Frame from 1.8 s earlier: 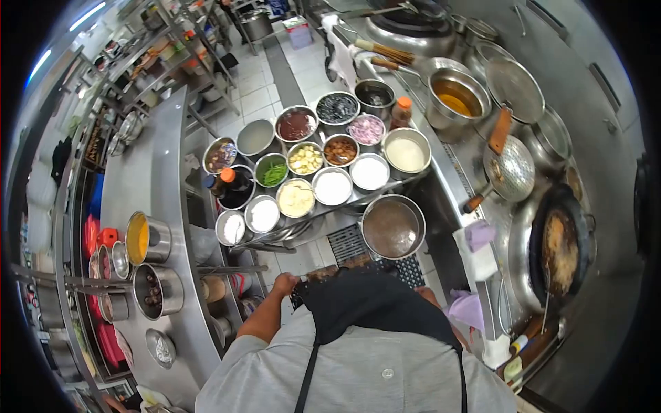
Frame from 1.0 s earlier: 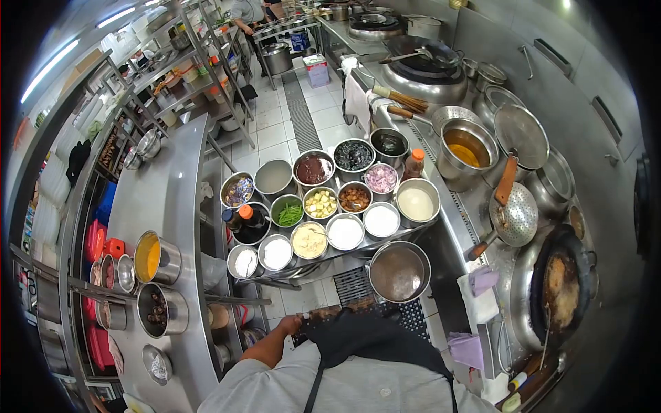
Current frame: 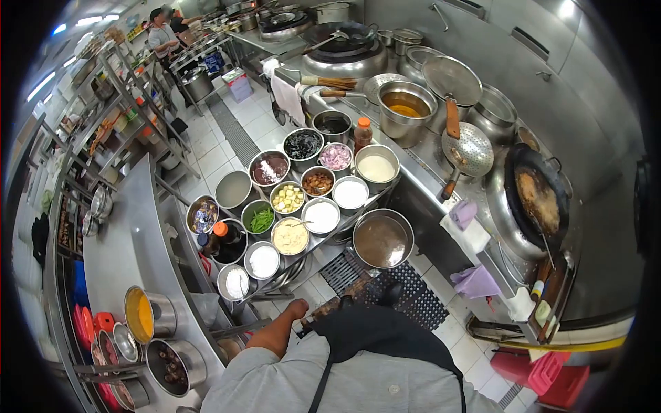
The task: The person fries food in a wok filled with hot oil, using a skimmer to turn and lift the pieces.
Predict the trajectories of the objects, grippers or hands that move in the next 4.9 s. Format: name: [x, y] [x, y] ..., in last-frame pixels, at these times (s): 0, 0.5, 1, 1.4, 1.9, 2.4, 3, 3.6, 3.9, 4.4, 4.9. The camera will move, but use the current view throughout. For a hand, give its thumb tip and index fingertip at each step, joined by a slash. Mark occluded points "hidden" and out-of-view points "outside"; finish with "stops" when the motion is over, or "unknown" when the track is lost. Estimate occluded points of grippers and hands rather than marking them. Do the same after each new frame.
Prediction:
fine mesh skimmer with metal handle: [540, 227] [540, 227] [540, 227] [540, 227] [536, 201] [532, 196] [529, 192] stops
left hand: [307, 309]/[308, 310] [315, 311]/[314, 315] [343, 321]/[345, 322] [346, 331]/[347, 332] [331, 326]/[330, 328] [332, 311]/[334, 313] [338, 296]/[337, 298] [371, 283]/[364, 291] [440, 173]/[440, 174] [463, 246]/[462, 246] [401, 269]/[400, 267]
right hand: [419, 344]/[420, 348] [429, 340]/[429, 347] [437, 368]/[437, 369] [529, 311]/[523, 311] [555, 238]/[551, 235] [521, 213]/[520, 212] [524, 221]/[525, 221] [549, 298]/[547, 296] [544, 310]/[540, 309] [562, 316]/[559, 315] [526, 241]/[519, 241]

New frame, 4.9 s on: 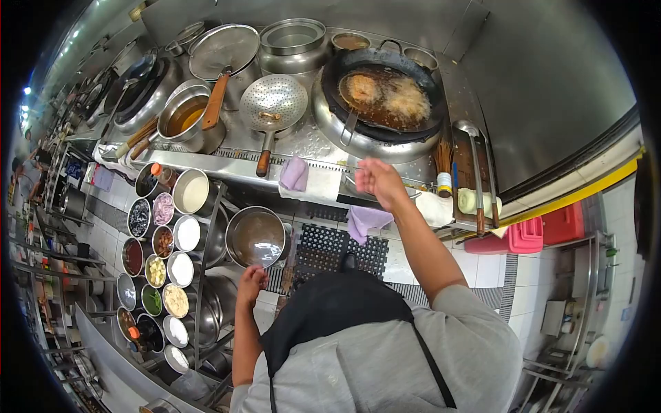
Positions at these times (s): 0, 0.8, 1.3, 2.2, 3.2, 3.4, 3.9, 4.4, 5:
fine mesh skimmer with metal handle: [360, 95] [357, 94] [357, 91] [370, 92] [362, 80] [357, 79] [345, 78] [387, 81] [373, 92]
golden fried food piece: [362, 88] [363, 91] [364, 92] [373, 92] [354, 87] [341, 88] [330, 97] [353, 108] [377, 101]
left hand: [262, 271]/[263, 268] [267, 316]/[269, 315] [266, 312]/[267, 312] [269, 314]/[268, 315] [268, 317]/[268, 319] [266, 319]/[266, 320] [261, 326]/[261, 326] [261, 322]/[262, 323] [269, 310]/[269, 310]
right hand: [366, 164]/[358, 168] [367, 124]/[371, 123] [370, 124]/[369, 125] [377, 134]/[378, 135] [353, 146]/[356, 141] [348, 146]/[355, 133] [356, 152]/[361, 148] [400, 160]/[401, 159] [435, 170]/[437, 165]

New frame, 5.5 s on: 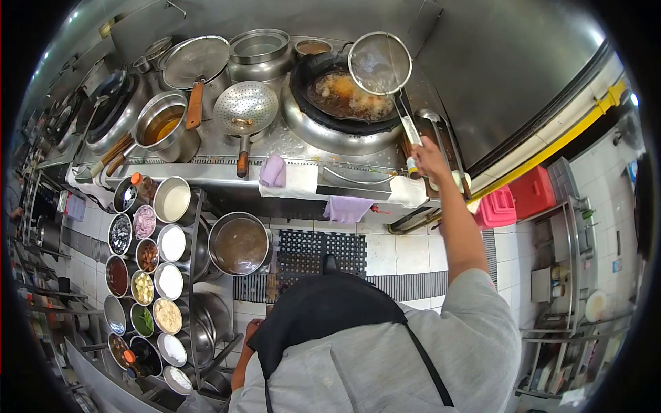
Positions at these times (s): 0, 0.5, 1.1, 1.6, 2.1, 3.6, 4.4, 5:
fine mesh skimmer with metal handle: [380, 65] [362, 94] [394, 59] [386, 62] [357, 60] [391, 49] [350, 50] [366, 89]
left hand: [263, 320]/[264, 319] [255, 313]/[256, 314] [287, 305]/[289, 306] [296, 307]/[297, 307] [292, 312]/[293, 316] [294, 300]/[296, 302] [295, 314]/[296, 317] [285, 300]/[286, 300]
right hand: [414, 147]/[415, 147] [407, 145]/[408, 149] [427, 110]/[426, 112] [422, 106]/[419, 103] [392, 96]/[393, 97] [438, 88]/[437, 90] [411, 92]/[411, 95] [423, 132]/[423, 135]

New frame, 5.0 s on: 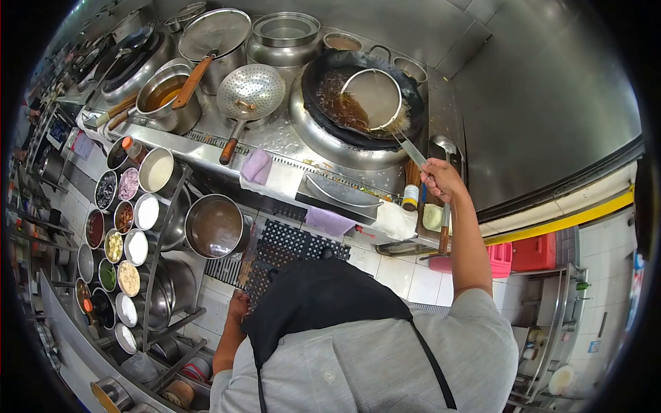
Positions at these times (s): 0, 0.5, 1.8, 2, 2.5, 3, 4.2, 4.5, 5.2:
fine mesh skimmer with metal handle: [372, 100] [352, 95] [378, 105] [369, 103] [375, 77] [436, 40] [414, 99] [410, 104] [401, 83]
left hand: [244, 294]/[245, 294] [251, 300]/[253, 300] [257, 297]/[259, 298] [255, 295]/[257, 297] [256, 304]/[258, 302] [265, 310]/[266, 314] [255, 297]/[255, 298] stops
right hand: [425, 166]/[424, 169] [404, 149]/[400, 152] [432, 167]/[431, 170] [423, 164]/[420, 166] [431, 142]/[431, 145] [453, 95]/[452, 93] [436, 163]/[434, 163] [435, 170]/[432, 170] [450, 157]/[447, 154]

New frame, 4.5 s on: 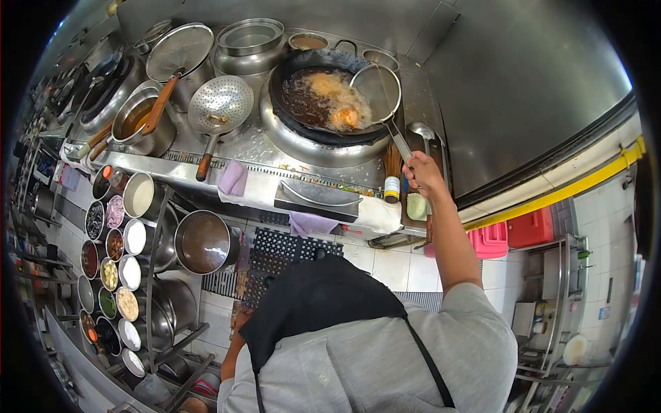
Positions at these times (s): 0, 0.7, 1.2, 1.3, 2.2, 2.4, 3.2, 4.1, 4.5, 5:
fine mesh skimmer with metal handle: [376, 95] [364, 75] [351, 58] [372, 63] [360, 95] [362, 88] [376, 81] [382, 73] [375, 80] [324, 65]
golden fried food piece: [345, 117] [345, 117] [345, 117] [345, 117] [333, 108] stops
left hand: [253, 309]/[252, 309] [251, 305]/[253, 306] [257, 305]/[257, 306] [259, 308]/[259, 309] [254, 308]/[252, 308] [253, 309]/[254, 307] [254, 305]/[253, 306] [258, 296]/[260, 297] [262, 307]/[262, 309] [257, 312]/[259, 310]
right hand: [410, 159]/[407, 159] [424, 144]/[421, 141] [403, 125]/[401, 123] [414, 130]/[411, 129] [401, 154]/[397, 153] [406, 153]/[401, 152] [403, 139]/[399, 138] [414, 134]/[412, 133] [417, 144]/[416, 144] [369, 124]/[367, 125]

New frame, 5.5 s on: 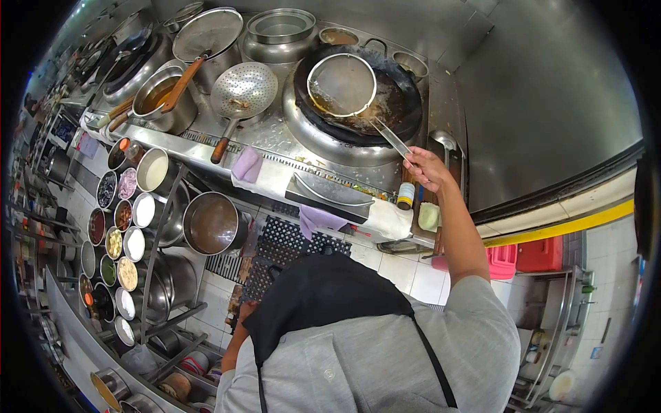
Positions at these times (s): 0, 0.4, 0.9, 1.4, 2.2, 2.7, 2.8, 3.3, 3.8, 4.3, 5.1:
fine mesh skimmer with metal handle: [343, 86] [366, 81] [447, 28] [440, 42] [354, 57] [382, 73] [381, 87] [382, 91] [417, 81] [400, 98] [394, 61]
left hand: [257, 306]/[257, 307] [256, 285]/[259, 287] [263, 301]/[265, 305] [263, 298]/[263, 300] [248, 302]/[248, 302] [244, 289]/[246, 289] [243, 288]/[245, 288] [241, 287]/[242, 289] [239, 292]/[240, 294] [241, 288]/[242, 291] [257, 297]/[257, 298]
right hand: [410, 156]/[406, 153] [434, 158]/[431, 156] [456, 95]/[456, 92] [454, 119]/[454, 115] [405, 118]/[402, 116] [452, 165]/[445, 159] [454, 177]/[447, 171] [434, 174]/[429, 171] [431, 155]/[428, 154] [424, 159]/[423, 157] [424, 120]/[421, 118]

